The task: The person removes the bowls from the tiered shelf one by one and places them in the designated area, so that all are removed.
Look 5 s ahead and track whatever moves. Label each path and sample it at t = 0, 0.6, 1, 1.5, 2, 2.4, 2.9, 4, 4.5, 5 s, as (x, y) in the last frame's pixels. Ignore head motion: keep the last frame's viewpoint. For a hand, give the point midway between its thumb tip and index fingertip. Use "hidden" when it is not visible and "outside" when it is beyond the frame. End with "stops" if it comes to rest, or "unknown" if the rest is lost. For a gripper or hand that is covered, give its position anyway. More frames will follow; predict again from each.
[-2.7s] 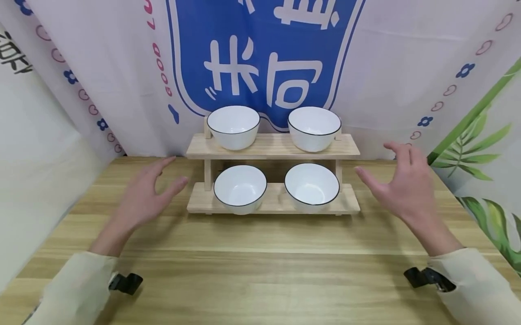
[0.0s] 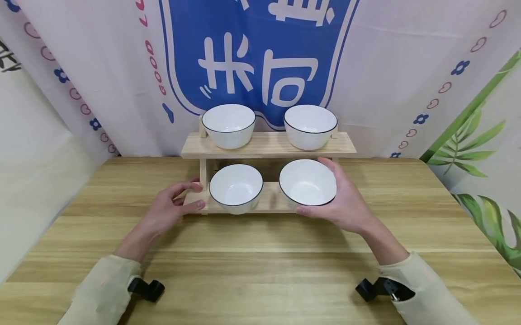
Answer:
white bowl with dark rim: (308, 184) (295, 195) (284, 207) (265, 230) (251, 246) (240, 253) (216, 258) (201, 259) stops
right hand: (302, 181) (289, 193) (277, 205) (259, 229) (244, 245) (235, 250) (213, 253) (198, 255) (197, 260) (198, 260)

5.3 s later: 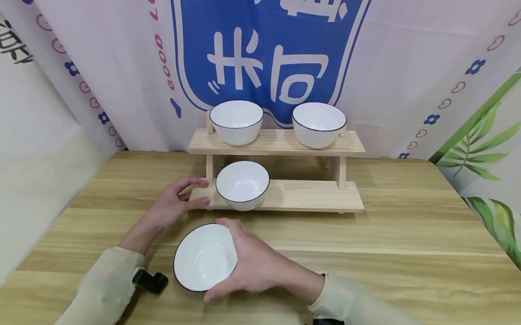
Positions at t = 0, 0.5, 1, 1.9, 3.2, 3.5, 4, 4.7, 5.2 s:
white bowl with dark rim: (243, 185) (243, 185) (243, 185) (243, 185) (243, 184) (242, 183) (242, 183) (245, 187) (253, 190)
right hand: (204, 254) (205, 236) (228, 202) (249, 178) (240, 181) (238, 180) (236, 180) (240, 183) (248, 187)

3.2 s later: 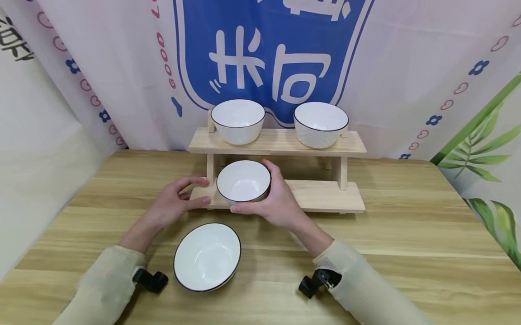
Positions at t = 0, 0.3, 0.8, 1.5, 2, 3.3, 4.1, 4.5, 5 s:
white bowl with dark rim: (243, 183) (243, 183) (242, 183) (245, 186) (254, 190) (271, 215) (274, 237) (271, 245) (271, 247)
right hand: (241, 180) (239, 179) (237, 179) (241, 183) (249, 186) (263, 213) (269, 235) (267, 243) (267, 246)

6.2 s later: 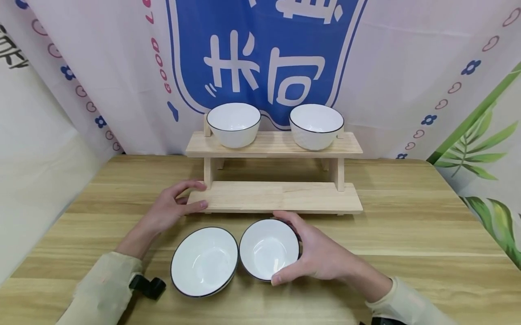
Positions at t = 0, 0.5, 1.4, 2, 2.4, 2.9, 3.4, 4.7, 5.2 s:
white bowl with dark rim: (316, 126) (316, 126) (316, 126) (316, 126) (316, 126) (319, 129) (323, 137) (339, 209) (334, 237)
right hand: (266, 242) (299, 186) (320, 126) (313, 121) (313, 118) (314, 121) (318, 132) (334, 206) (330, 234)

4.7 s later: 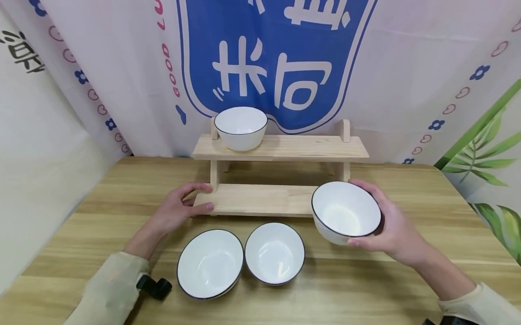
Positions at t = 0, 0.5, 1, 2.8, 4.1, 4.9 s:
white bowl with dark rim: (345, 213) (340, 241) (337, 251) (333, 255) stops
right hand: (340, 210) (336, 238) (334, 247) (324, 210) (279, 140) (256, 127)

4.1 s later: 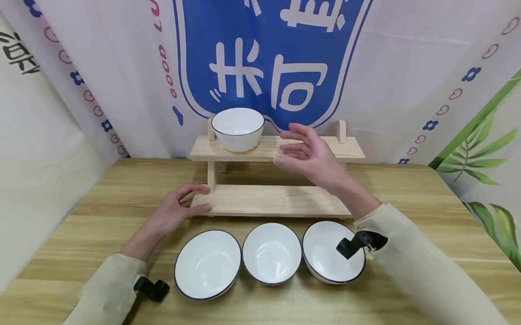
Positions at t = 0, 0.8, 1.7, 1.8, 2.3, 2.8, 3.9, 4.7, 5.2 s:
white bowl with dark rim: (238, 128) (238, 128) (238, 128) (238, 128) (237, 128) (237, 128) (246, 131) (265, 143) (287, 151)
right hand: (276, 141) (253, 128) (240, 122) (238, 122) (235, 121) (234, 122) (243, 125) (261, 136) (282, 146)

